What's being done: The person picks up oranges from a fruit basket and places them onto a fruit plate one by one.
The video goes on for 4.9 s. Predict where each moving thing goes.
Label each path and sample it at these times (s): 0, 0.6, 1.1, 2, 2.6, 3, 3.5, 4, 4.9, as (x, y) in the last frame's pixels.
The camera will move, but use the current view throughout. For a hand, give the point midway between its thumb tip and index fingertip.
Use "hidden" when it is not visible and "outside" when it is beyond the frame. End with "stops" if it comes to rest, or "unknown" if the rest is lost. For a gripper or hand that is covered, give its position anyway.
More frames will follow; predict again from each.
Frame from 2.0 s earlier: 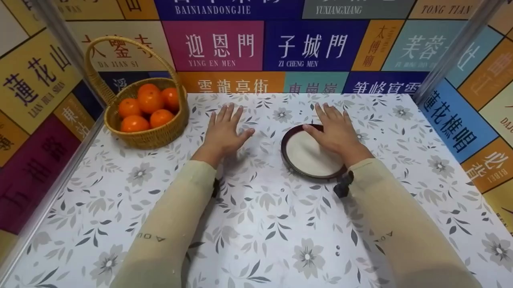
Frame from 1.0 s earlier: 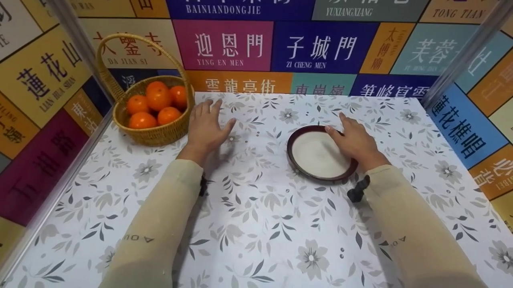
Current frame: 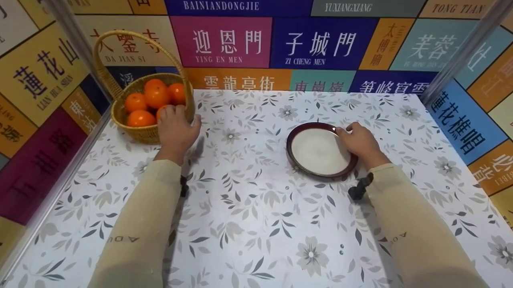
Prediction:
wicker basket with handle: (152, 111) (152, 111) (152, 112) (155, 113) (156, 112) (156, 113) (160, 115) (165, 117) (176, 120)
orange: (157, 96) (157, 96) (157, 97) (160, 98) (162, 98) (162, 99) (166, 101) (171, 103) (181, 106)
orange: (167, 114) (167, 114) (167, 114) (170, 117) (171, 117) (172, 118) (176, 120) (182, 122) (193, 125)
left hand: (197, 110) (186, 112) (184, 112) (187, 117) (189, 119) (189, 120) (194, 122) (201, 123) (214, 126)

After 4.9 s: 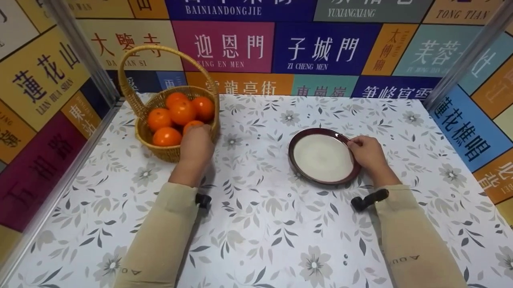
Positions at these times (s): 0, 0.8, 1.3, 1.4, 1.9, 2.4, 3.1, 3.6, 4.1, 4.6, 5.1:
wicker basket with handle: (176, 126) (186, 130) (194, 132) (197, 133) (203, 133) (212, 135) (223, 135) (232, 134) (237, 135) (241, 136) (241, 136)
orange: (182, 112) (192, 116) (201, 119) (203, 119) (209, 122) (216, 124) (225, 123) (234, 122) (240, 123) (244, 125) (244, 124)
orange: (194, 131) (204, 135) (214, 138) (216, 139) (223, 140) (232, 141) (243, 140) (252, 139) (256, 141) (259, 143) (259, 143)
left hand: (215, 131) (228, 134) (239, 139) (240, 140) (247, 143) (257, 143) (267, 141) (276, 142) (281, 145) (284, 148) (284, 148)

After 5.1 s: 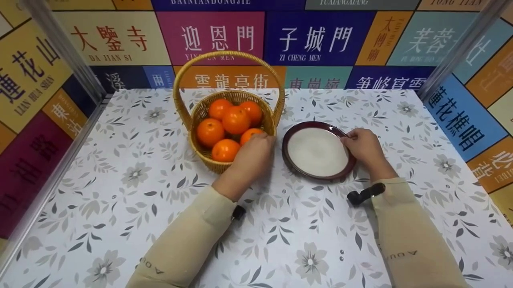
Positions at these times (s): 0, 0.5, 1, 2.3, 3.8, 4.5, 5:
orange: (236, 120) (236, 121) (236, 121) (237, 120) (274, 118) (294, 126) (300, 132)
left hand: (277, 144) (275, 145) (256, 110) (251, 111) (287, 111) (307, 122) (312, 128)

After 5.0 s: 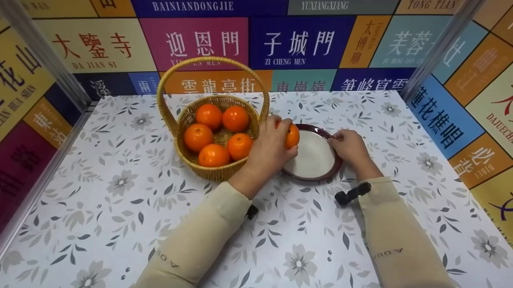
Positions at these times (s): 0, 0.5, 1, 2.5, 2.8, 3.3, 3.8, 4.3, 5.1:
orange: (285, 135) (286, 140) (287, 142) (285, 144) stops
left hand: (298, 131) (299, 136) (299, 137) (296, 137) (296, 135) (288, 133) (271, 127) (258, 123) (253, 133)

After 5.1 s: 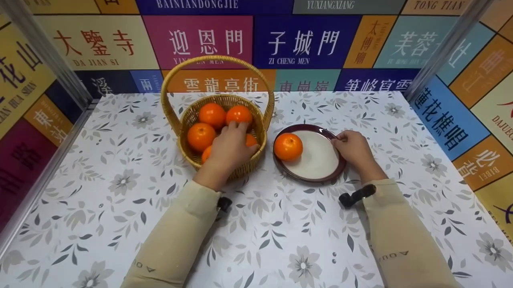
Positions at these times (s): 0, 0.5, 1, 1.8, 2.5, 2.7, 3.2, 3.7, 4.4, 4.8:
orange: (244, 144) (244, 143) (245, 143) (245, 141) (247, 133) (249, 130) (256, 129) (270, 137) (290, 149) (292, 153)
left hand: (257, 133) (256, 138) (255, 137) (255, 137) (257, 128) (259, 124) (267, 121) (282, 130) (302, 144) (305, 147)

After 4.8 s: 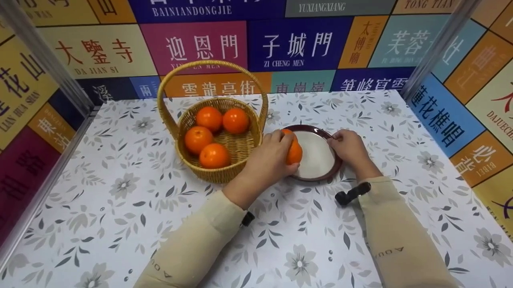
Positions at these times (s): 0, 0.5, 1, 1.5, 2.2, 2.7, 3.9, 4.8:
left hand: (300, 147) (299, 148) (299, 147) (299, 144) (296, 143) (285, 137) (248, 135) (229, 141)

